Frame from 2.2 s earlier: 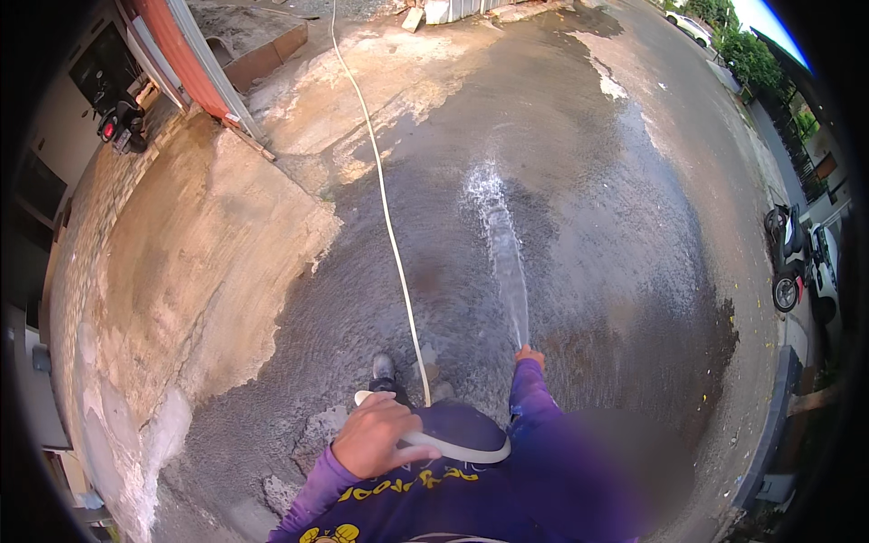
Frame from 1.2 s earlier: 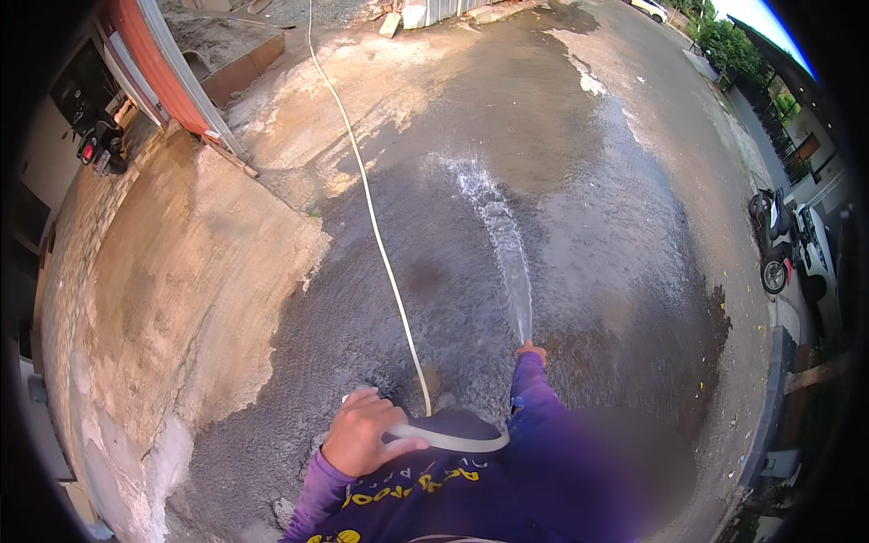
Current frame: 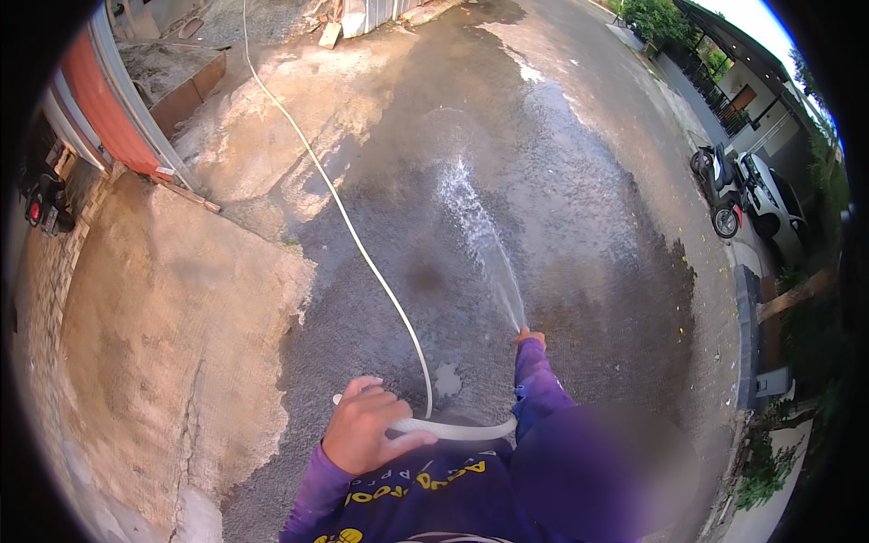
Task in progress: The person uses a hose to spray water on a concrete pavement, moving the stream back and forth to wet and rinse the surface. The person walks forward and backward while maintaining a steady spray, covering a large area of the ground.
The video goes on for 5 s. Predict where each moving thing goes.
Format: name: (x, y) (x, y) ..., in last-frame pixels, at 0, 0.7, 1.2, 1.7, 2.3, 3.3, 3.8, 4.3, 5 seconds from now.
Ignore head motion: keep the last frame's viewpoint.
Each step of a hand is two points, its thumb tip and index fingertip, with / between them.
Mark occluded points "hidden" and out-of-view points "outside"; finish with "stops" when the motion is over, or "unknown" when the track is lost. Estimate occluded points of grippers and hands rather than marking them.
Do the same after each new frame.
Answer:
long white water hose: (405, 319) (389, 340) (402, 265) (396, 291) (383, 286) (343, 190) (386, 276) (409, 278) (403, 290)
left hand: (430, 440)/(403, 425) (384, 330)/(361, 328) (361, 297)/(346, 296) (347, 350)/(338, 353) (306, 307)/(317, 316) (313, 135)/(322, 159) (515, 279)/(519, 300) (498, 329)/(509, 359) (489, 365)/(490, 378)
right hand: (519, 328)/(528, 339) (495, 298)/(491, 304) (546, 261)/(547, 259) (534, 239)/(543, 234) (521, 251)/(523, 250) (510, 241)/(513, 241) (510, 294)/(512, 295) (527, 329)/(525, 332) (520, 344)/(516, 363)

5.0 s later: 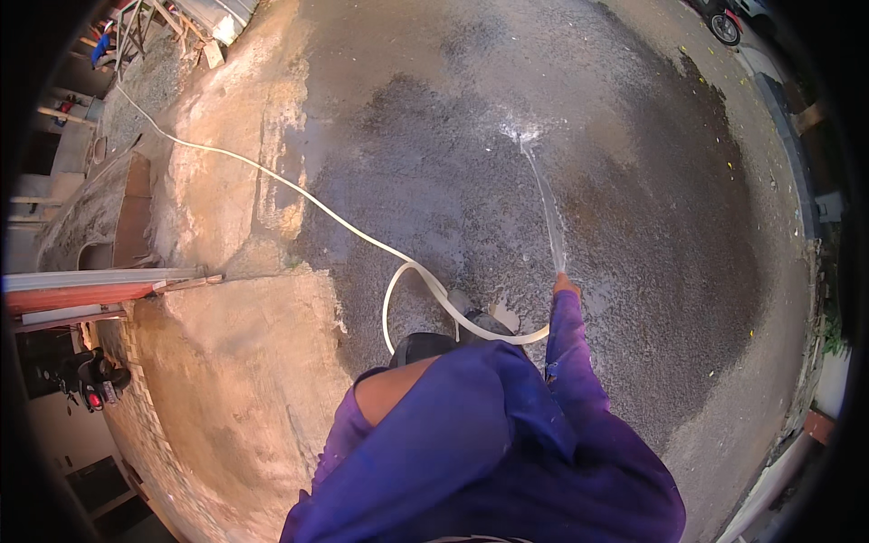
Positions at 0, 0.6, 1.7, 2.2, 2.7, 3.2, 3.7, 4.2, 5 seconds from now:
long white water hose: (411, 263) (442, 303) (488, 391) (555, 427) (605, 411) (664, 346) (685, 333) (717, 320) (731, 285)
left hand: (482, 418)/(494, 418) (513, 383)/(516, 365) (529, 436)/(518, 428) (630, 454)/(622, 451) (677, 429)/(675, 423) (727, 391)/(723, 383) (732, 354)/(730, 349) (747, 347)/(747, 342) (765, 305)/(764, 301)
right hand: (559, 268)/(563, 286) (610, 306)/(602, 321) (681, 396)/(678, 403) (697, 415)/(691, 421) (723, 414)/(716, 419) (756, 393)/(747, 399) (760, 323)/(754, 333) (755, 282)/(750, 293) (764, 259)/(760, 272)

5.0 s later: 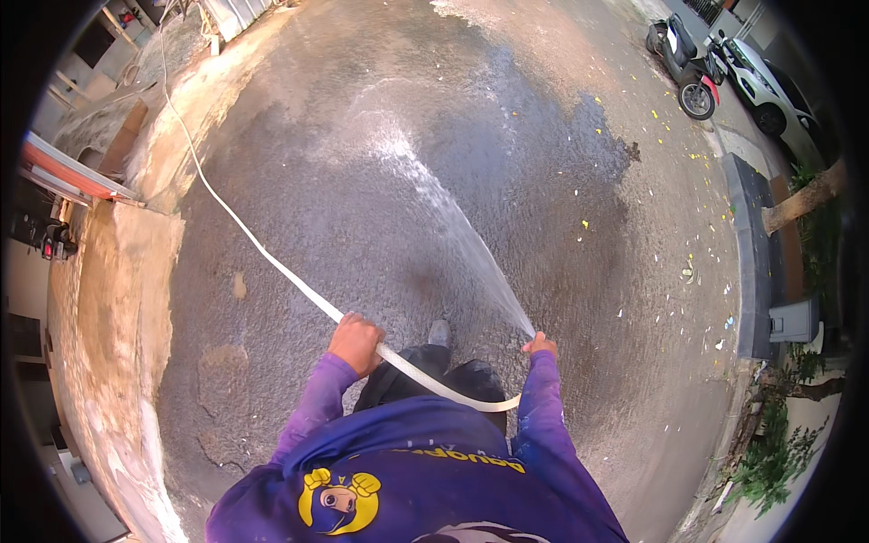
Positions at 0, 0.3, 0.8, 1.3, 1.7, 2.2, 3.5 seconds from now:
long white water hose: (310, 292) (319, 271) (351, 251) (390, 235) (410, 211) (431, 181) (446, 155)
left hand: (377, 353)/(376, 346) (393, 344)/(390, 335) (448, 337)/(433, 321) (517, 317)/(485, 296) (527, 279)/(497, 261) (556, 227)/(528, 218) (573, 177)/(550, 172)
right hand: (538, 332)/(527, 350) (553, 324)/(541, 340) (575, 297)/(565, 314) (603, 303)/(602, 316) (609, 270)/(607, 285) (645, 236)/(645, 252) (662, 203)/(665, 219)

